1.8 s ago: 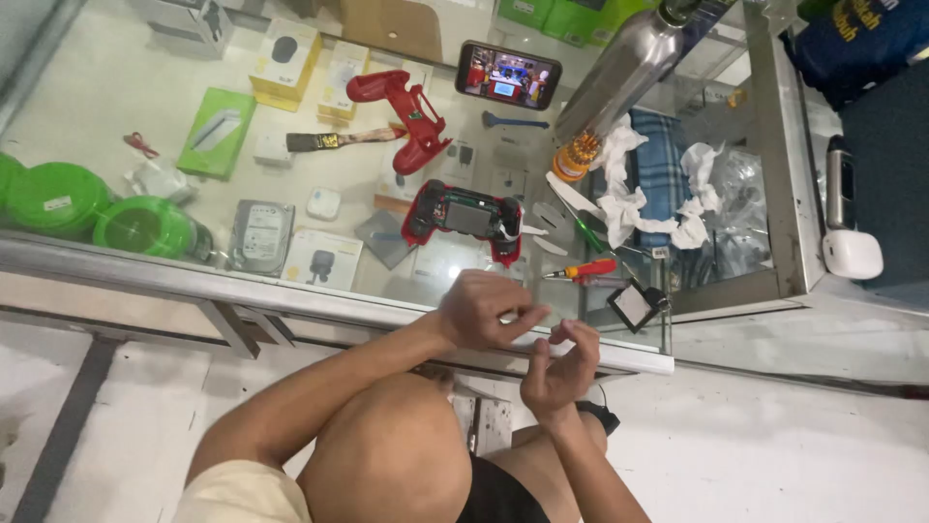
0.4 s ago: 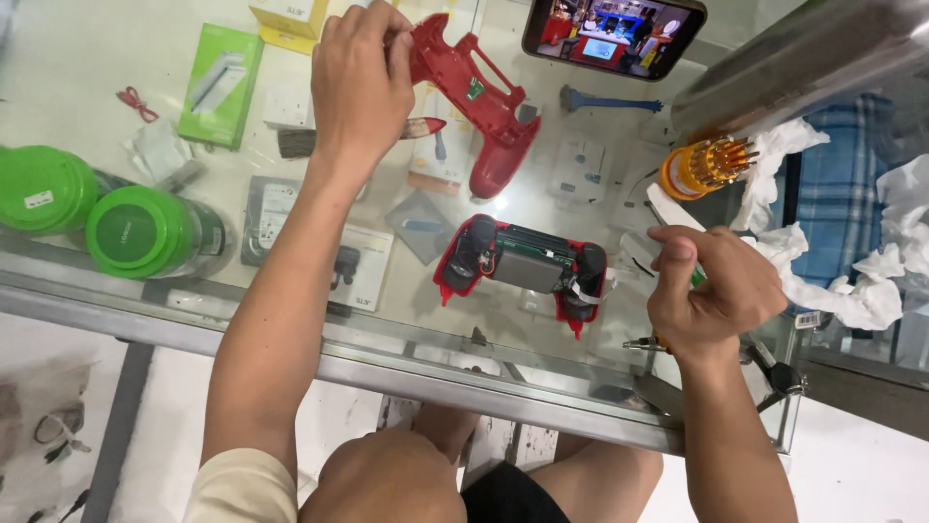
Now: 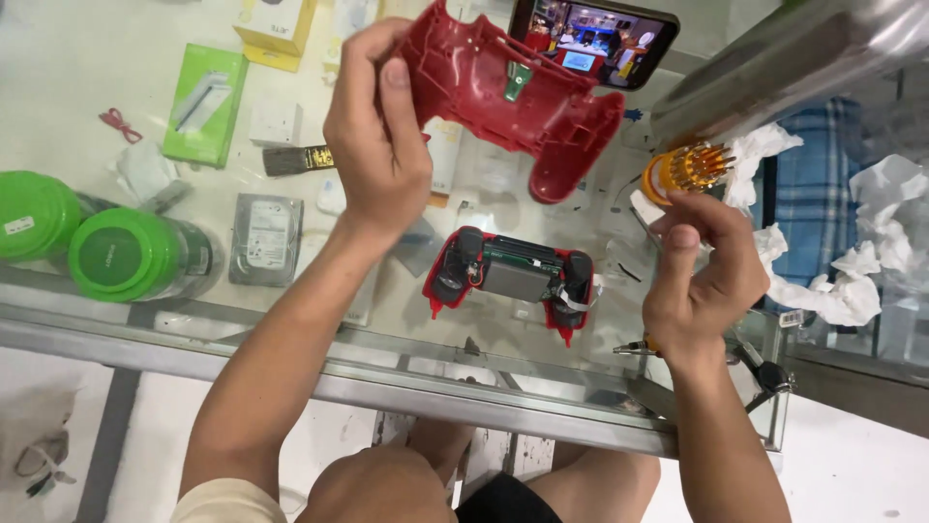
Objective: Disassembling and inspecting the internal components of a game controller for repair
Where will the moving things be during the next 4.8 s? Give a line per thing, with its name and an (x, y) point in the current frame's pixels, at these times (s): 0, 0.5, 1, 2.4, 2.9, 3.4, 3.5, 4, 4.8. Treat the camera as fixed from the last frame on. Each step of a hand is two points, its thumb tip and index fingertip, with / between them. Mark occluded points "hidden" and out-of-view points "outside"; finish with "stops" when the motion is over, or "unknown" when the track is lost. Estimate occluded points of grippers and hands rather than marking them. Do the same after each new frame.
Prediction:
red controller back shell: (508, 96) (590, 161) (580, 142) (529, 170) (513, 182) stops
left hand: (390, 68)/(412, 30) (465, 175)/(479, 129) (458, 161)/(481, 120) (444, 286)/(430, 227) (476, 299)/(455, 229) (473, 293)/(457, 228) (473, 293)/(458, 232) (473, 293)/(465, 238) (507, 343)/(473, 246)
right hand: (689, 229)/(676, 198) (661, 234)/(683, 194) (623, 248)/(671, 204) (575, 237)/(590, 224) (584, 234)/(596, 209) (586, 272)/(580, 249) (577, 282)/(577, 247) (573, 260)/(574, 265) (546, 301)/(562, 244)

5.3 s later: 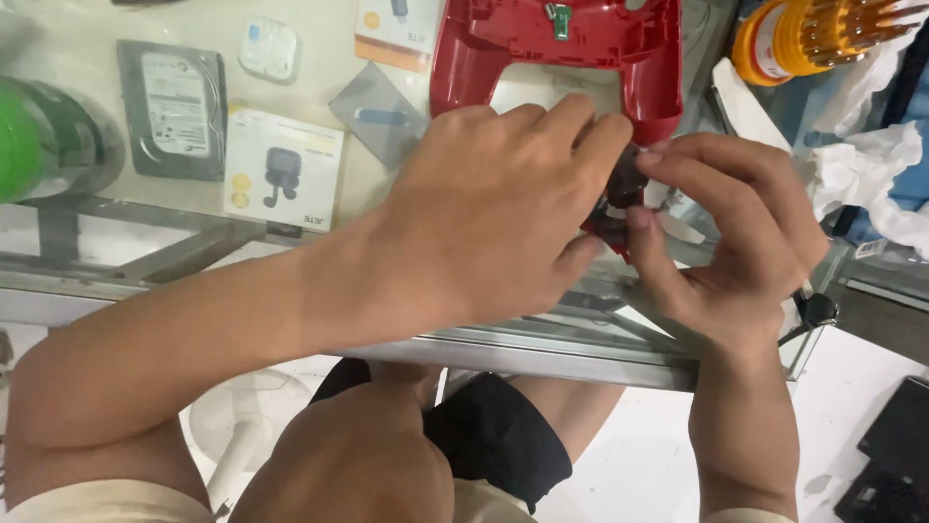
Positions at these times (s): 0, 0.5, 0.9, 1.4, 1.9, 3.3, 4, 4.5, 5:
open controller body with circuit board: (544, 203) (548, 211) (547, 212) (538, 213) (541, 213) (546, 244) (534, 231) (539, 232) (543, 235)
left hand: (601, 240)/(598, 151) (579, 213)/(550, 176) (562, 194)/(549, 183) (578, 217)/(552, 179) (577, 217)/(553, 177) (583, 243)/(567, 184) (573, 230)/(548, 185) (575, 235)/(560, 186) (572, 248)/(573, 184)
right hand: (651, 189)/(653, 161) (645, 183)/(654, 187) (631, 197)/(642, 147) (623, 185)/(634, 170) (623, 178)/(637, 160) (632, 198)/(633, 177) (526, 473)/(537, 468) (628, 198)/(645, 176) (658, 206)/(640, 211)

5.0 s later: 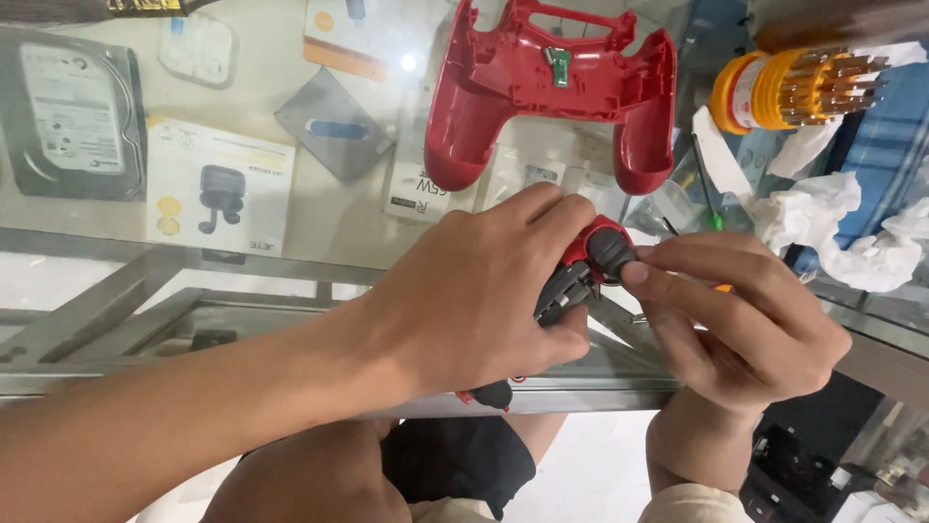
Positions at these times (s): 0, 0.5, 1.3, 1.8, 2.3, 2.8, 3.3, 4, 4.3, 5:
open controller body with circuit board: (549, 302) (550, 306) (549, 316) (552, 317) (550, 318) (546, 318) (540, 314) (527, 360) (525, 360) (520, 355)
left hand: (578, 315)/(580, 251) (580, 308)/(573, 244) (562, 308)/(570, 240) (556, 303)/(571, 243) (564, 306)/(577, 242) (565, 307)/(575, 245) (564, 303)/(548, 253) (582, 351)/(548, 307) (580, 350)/(542, 312) (572, 350)/(530, 313)
right hand: (664, 277)/(646, 281) (644, 276)/(654, 289) (636, 292)/(654, 282) (629, 291)/(654, 287) (637, 279)/(641, 263) (638, 272)/(644, 272) (621, 275)/(645, 253) (627, 319)/(645, 283) (622, 317)/(638, 287) (603, 311)/(630, 283)

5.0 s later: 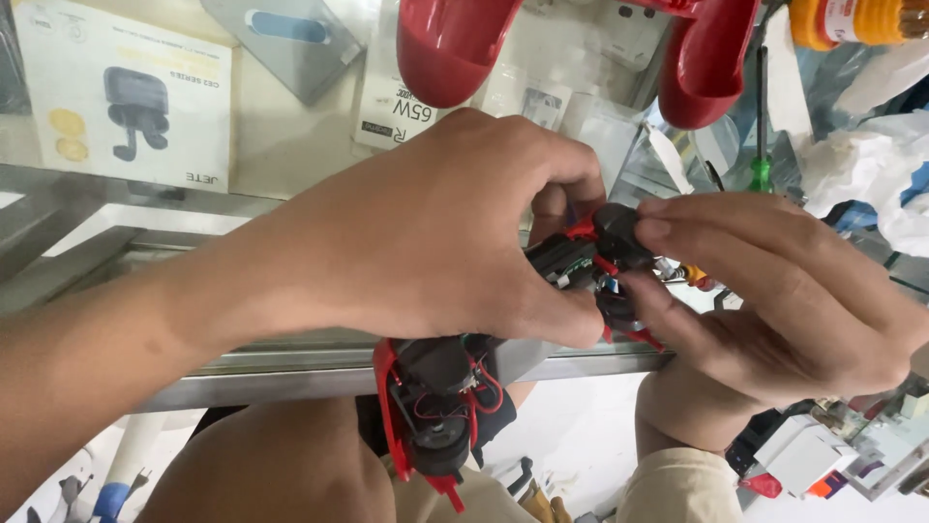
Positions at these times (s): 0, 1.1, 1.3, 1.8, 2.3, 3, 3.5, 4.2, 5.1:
open controller body with circuit board: (520, 325) (522, 317) (524, 314) (530, 318) (538, 315) (494, 310) (480, 304) (488, 294) (478, 297)
left hand: (590, 325)/(537, 275) (583, 324)/(548, 266) (582, 321)/(548, 260) (581, 316)/(541, 240) (571, 327)/(519, 237) (553, 314)/(492, 255) (516, 293)/(521, 233) (520, 309)/(500, 220) (532, 325)/(586, 230)
right hand: (626, 271)/(670, 238) (615, 274)/(659, 250) (618, 277)/(663, 245) (623, 274)/(663, 236) (691, 290)/(672, 248) (642, 273)/(636, 242) (769, 271)/(770, 197) unknown

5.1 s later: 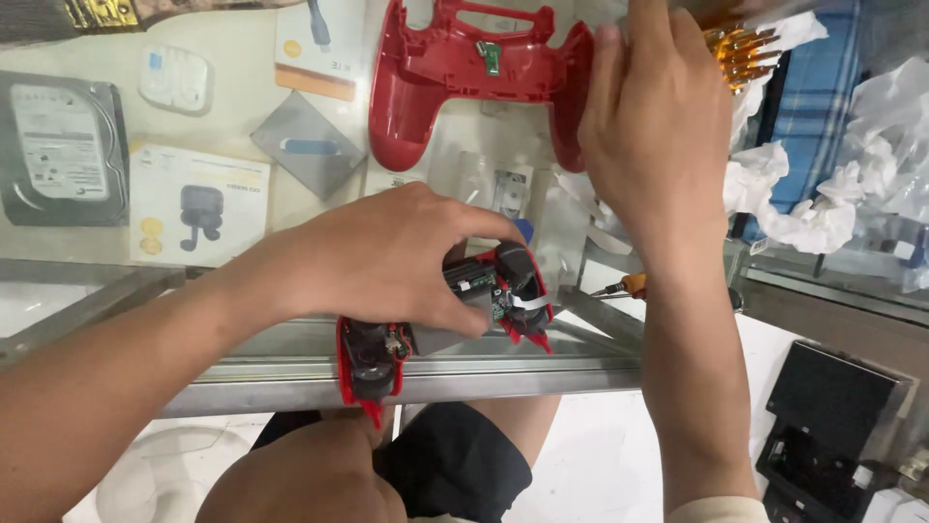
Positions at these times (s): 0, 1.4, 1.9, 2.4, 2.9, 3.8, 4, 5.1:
crumpled white tissue: (755, 177) (755, 177) (755, 177) (734, 184) (742, 213) (703, 291) (703, 291) hidden
left hand: (478, 320)/(521, 258) (486, 320)/(529, 261) (488, 319)/(525, 256) (487, 311)/(526, 260) (481, 310)/(522, 239) (484, 306)/(523, 272) (486, 310)/(518, 254) (480, 297)/(506, 221)
right hand: (610, 33)/(614, 15) (830, 292)/(833, 278) (730, 289)/(734, 280) (717, 244)/(725, 228) (727, 267)/(737, 271) (855, 247)/(848, 248) (822, 280)/(760, 294) (612, 270)/(596, 252)

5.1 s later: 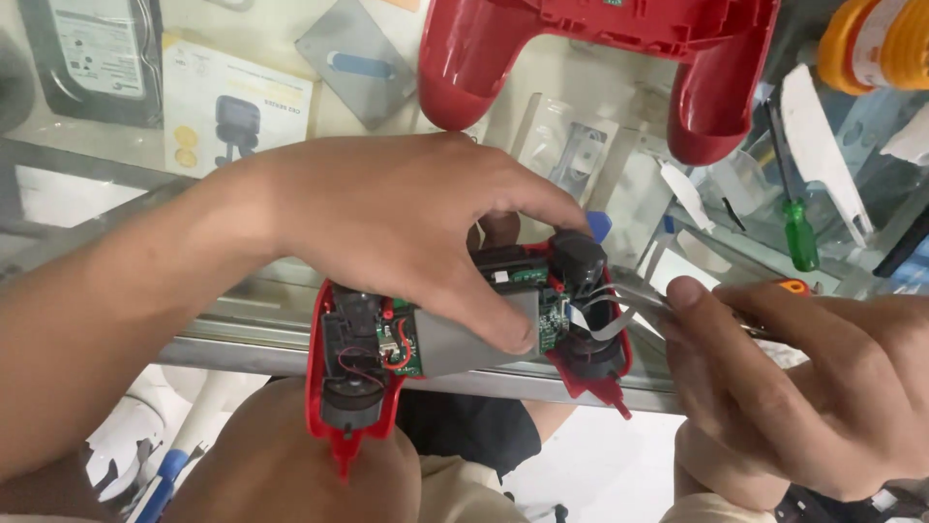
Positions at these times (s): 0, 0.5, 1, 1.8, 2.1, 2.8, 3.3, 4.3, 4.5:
open controller body with circuit board: (472, 328) (460, 344) (439, 366) (443, 366) (444, 365) (440, 364) (442, 362) (472, 336) (477, 337)
curved metal tweezers: (660, 305) (649, 313) (630, 334) (632, 341) (630, 342) (630, 338) (633, 337) (648, 292) (643, 285)
left hand: (526, 338)/(578, 221) (513, 353)/(571, 254) (490, 382)/(550, 339) (492, 386)/(542, 365) (490, 387)/(548, 368) (489, 381)/(542, 358) (490, 381)/(545, 361) (535, 328)/(614, 235) (528, 331)/(613, 250)
right hand: (707, 321)/(691, 292) (727, 341)/(682, 304) (752, 393)/(650, 330) (660, 328)/(654, 345) (659, 340)/(656, 341) (693, 360)/(650, 337) (694, 358)/(653, 334) (706, 321)/(683, 287) (707, 321)/(673, 289)

